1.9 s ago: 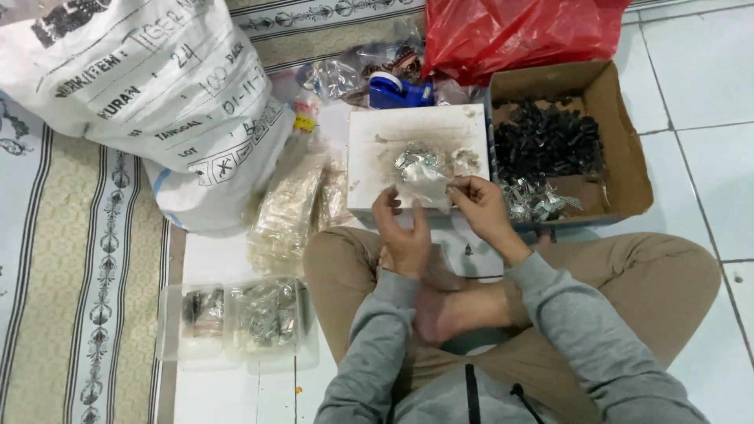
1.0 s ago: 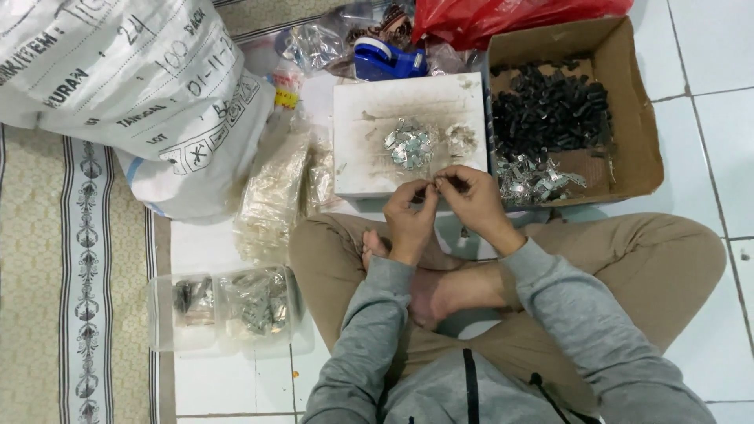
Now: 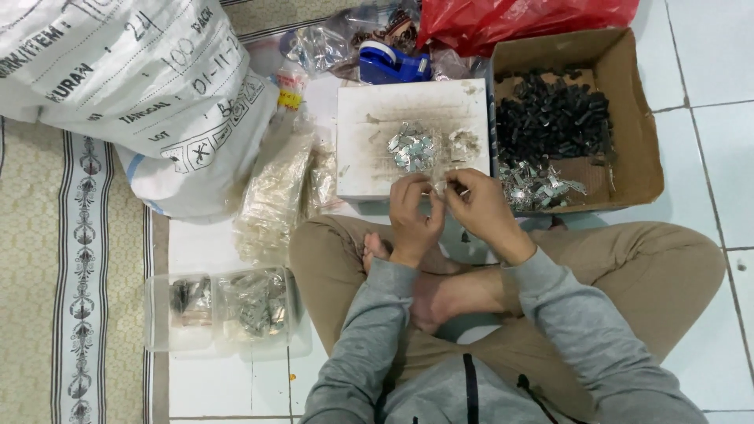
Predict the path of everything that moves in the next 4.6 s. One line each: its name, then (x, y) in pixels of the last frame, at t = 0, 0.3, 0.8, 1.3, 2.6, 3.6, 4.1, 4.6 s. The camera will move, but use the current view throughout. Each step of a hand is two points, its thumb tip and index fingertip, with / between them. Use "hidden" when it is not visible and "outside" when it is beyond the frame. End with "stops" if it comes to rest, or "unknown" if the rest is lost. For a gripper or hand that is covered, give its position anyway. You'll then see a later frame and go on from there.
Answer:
small clear plastic bag: (438, 188) (450, 195) (451, 195) (446, 195) (415, 179) (373, 151) (382, 148) (383, 148)
left hand: (432, 191)/(433, 190) (466, 212)/(451, 168) (472, 206)/(453, 170) (464, 203)/(452, 177) (420, 179)/(413, 153) (391, 150)/(370, 132) (401, 153)/(380, 131) (401, 154)/(382, 132)
right hand: (446, 185)/(441, 180) (463, 189)/(456, 176) (463, 188)/(454, 174) (458, 187)/(456, 174) (435, 184)/(425, 172) (401, 173)/(417, 131) (420, 148)/(418, 134) (430, 141)/(436, 130)

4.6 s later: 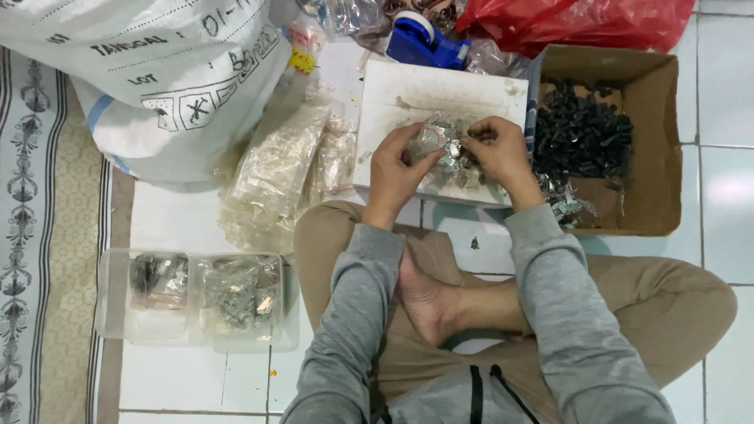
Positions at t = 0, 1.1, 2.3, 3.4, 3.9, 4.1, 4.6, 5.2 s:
small clear plastic bag: (425, 143) (423, 146) (410, 140) (420, 140) stops
left hand: (446, 153)/(427, 125) (443, 155)/(426, 128) (428, 144)/(407, 121) (442, 146)/(422, 123) stops
right hand: (465, 140)/(471, 129) (439, 132)/(435, 122) (439, 159)/(433, 131) (455, 134)/(456, 121) (458, 133)/(455, 116) (454, 136)/(455, 117) (436, 134)/(432, 121) (437, 117)/(430, 110)

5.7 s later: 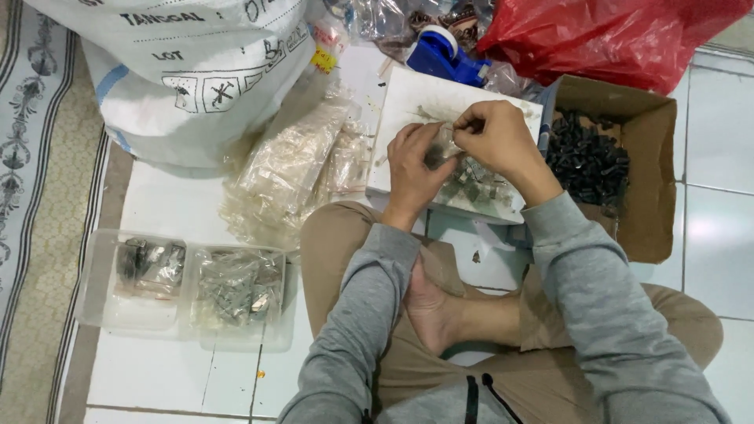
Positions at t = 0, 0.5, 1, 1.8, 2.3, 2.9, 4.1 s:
left hand: (457, 160)/(444, 125) (457, 149)/(442, 126) (457, 149)/(441, 129) (452, 150)/(438, 129) (452, 149)/(438, 130) (454, 157)/(443, 136) (442, 146)/(431, 128)
right hand: (455, 135)/(455, 128) (485, 190)/(492, 178) (459, 177)/(481, 129) (468, 180)/(459, 149) (473, 159)/(463, 152) (489, 137)/(486, 121) (441, 166)/(440, 139)

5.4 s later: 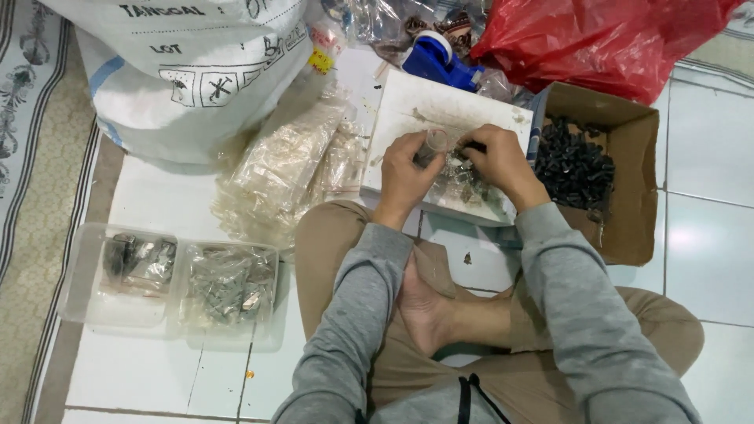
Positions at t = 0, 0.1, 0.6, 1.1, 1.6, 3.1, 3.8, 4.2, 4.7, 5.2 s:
right hand: (465, 149)/(459, 142) (468, 146)/(467, 135) (448, 126)/(449, 115) (445, 135)/(439, 127) (452, 146)/(443, 135) (454, 185)/(493, 161) (460, 156)/(467, 147) (467, 160)/(470, 150) (478, 125)/(486, 115) (445, 123)/(447, 119)

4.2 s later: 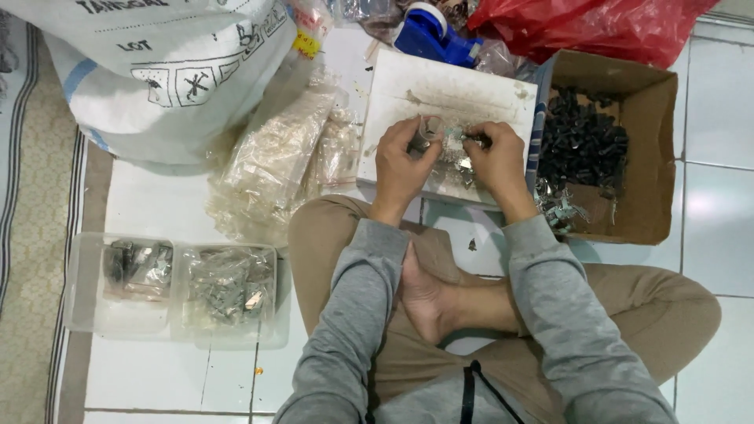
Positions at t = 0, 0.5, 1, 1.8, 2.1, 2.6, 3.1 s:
right hand: (466, 143)/(469, 133) (475, 108)/(484, 96) (437, 109)/(439, 105) (451, 121)/(450, 127) (508, 162)/(509, 161) (479, 169)/(489, 154) (469, 165)/(470, 150)

